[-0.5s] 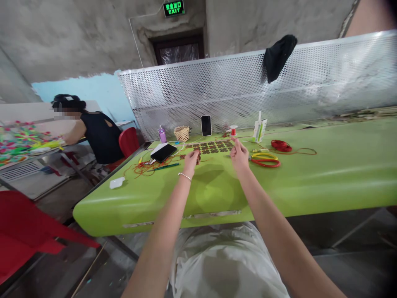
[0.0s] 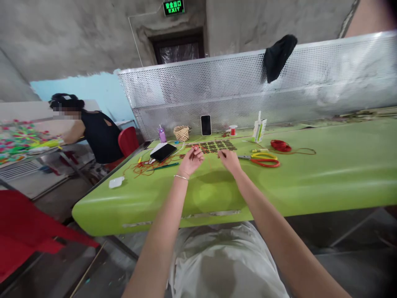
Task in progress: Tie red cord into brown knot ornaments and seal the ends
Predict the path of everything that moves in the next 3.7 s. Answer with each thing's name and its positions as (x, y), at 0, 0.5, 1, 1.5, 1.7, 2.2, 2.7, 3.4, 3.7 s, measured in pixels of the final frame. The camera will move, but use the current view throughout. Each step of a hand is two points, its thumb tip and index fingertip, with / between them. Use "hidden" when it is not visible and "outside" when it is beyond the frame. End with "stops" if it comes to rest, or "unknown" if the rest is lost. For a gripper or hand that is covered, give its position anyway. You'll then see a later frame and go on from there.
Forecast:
brown coin knot ornament with red cord: (197, 151) (199, 158) (198, 155) (204, 159) (205, 160) (204, 158) (200, 158) (200, 158) (203, 158)
left hand: (196, 146)/(196, 151) (203, 150)/(201, 153) (200, 147)/(201, 152) (209, 151)/(207, 156) (210, 151)/(208, 156) (208, 150)/(207, 155) (202, 147)/(203, 153) (201, 148)/(203, 152) (206, 150)/(208, 152)
right hand: (217, 151)/(219, 158) (226, 142)/(221, 154) (211, 154)/(215, 165) (213, 151)/(212, 158) (209, 154)/(215, 164) (217, 147)/(221, 156) (214, 150)/(214, 157) (219, 149)/(216, 151) (234, 145)/(231, 147)

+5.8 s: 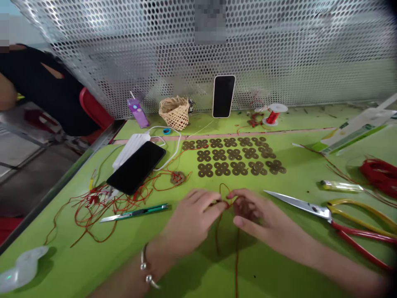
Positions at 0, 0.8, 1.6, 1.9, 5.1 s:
brown coin knot ornament with red cord: (221, 204) (221, 212) (222, 216) (222, 217) (220, 223)
left hand: (219, 209)/(227, 208) (224, 211)/(236, 210) (230, 247)/(235, 240) (232, 245)/(237, 236) (226, 219)/(227, 225)
right hand: (233, 220)/(230, 209) (244, 219)/(242, 219) (245, 218)/(241, 223) (239, 223)/(241, 228) unknown

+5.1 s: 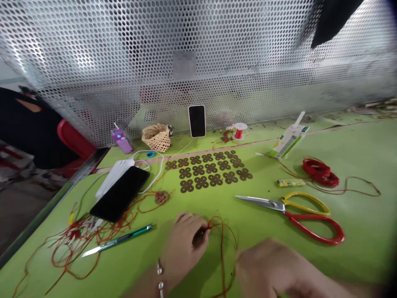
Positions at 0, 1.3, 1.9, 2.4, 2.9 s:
white and green drink carton with straw: (290, 141) (240, 213) hidden hidden hidden

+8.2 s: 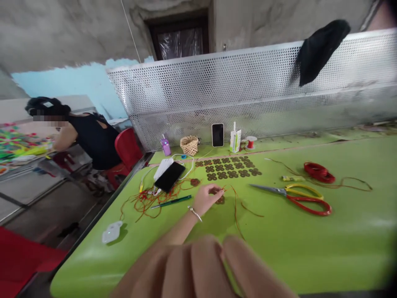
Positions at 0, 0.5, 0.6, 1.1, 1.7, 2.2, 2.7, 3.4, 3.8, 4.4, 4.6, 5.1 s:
brown coin knot ornament with red cord: (219, 198) (217, 194) (219, 194) (212, 186) (211, 190) stops
left hand: (225, 192)/(224, 192) (226, 192)/(225, 194) (226, 192)/(225, 194) (223, 187)/(221, 189) (221, 187)/(220, 191) (220, 190)/(220, 193) (222, 189)/(220, 192) (222, 190)/(221, 194) (219, 188)/(220, 193) (221, 189)/(221, 192) (220, 187)/(220, 191) (218, 186)/(219, 190)

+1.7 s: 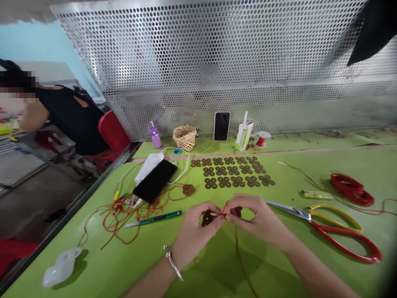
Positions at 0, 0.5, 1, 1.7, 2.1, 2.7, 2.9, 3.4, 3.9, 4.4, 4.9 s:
brown coin knot ornament with red cord: (209, 218) (207, 218) (211, 222) (211, 223) (210, 220) (212, 223) (210, 221) (209, 220) (208, 218) (216, 226) (209, 215)
left hand: (226, 216)/(223, 220) (223, 217)/(222, 220) (225, 217)/(222, 220) (225, 219)/(224, 224) (221, 214)/(222, 220) (224, 216)/(224, 220) (223, 214)/(222, 218) (220, 211)/(221, 216) (221, 211)/(222, 215) (229, 228)/(229, 233) (224, 216)/(223, 219)
right hand: (227, 217)/(222, 216) (225, 219)/(223, 220) (232, 216)/(230, 219) (231, 221)/(228, 223) (230, 215)/(223, 214) (225, 220)/(228, 222) (219, 225)/(229, 223) (224, 211)/(217, 209) (236, 199)/(227, 212) (255, 177)/(248, 182) (239, 184)/(233, 177)

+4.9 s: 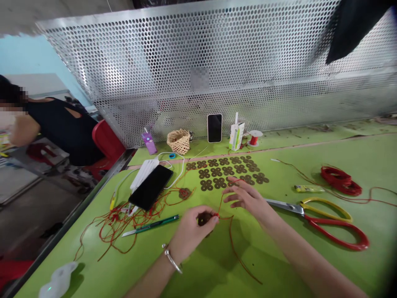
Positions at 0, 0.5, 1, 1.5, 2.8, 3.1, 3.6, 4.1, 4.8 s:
brown coin knot ornament with red cord: (205, 219) (199, 214) (200, 213) (202, 215) (199, 214) (199, 215) (198, 214) (202, 213) (207, 222)
left hand: (219, 218)/(218, 221) (210, 205)/(210, 208) (209, 203)/(208, 207) (212, 208)/(213, 211) (209, 201)/(207, 202) (211, 203)/(207, 204) (207, 200)/(205, 202) (210, 205)/(208, 202) (216, 212)/(214, 214)
right hand: (232, 185)/(227, 178) (223, 200)/(225, 207) (216, 213)/(219, 230) (221, 208)/(212, 210) (222, 213)/(221, 223) (220, 216)/(219, 225) (220, 214)/(218, 220) (230, 195)/(226, 195) (216, 210)/(214, 210)

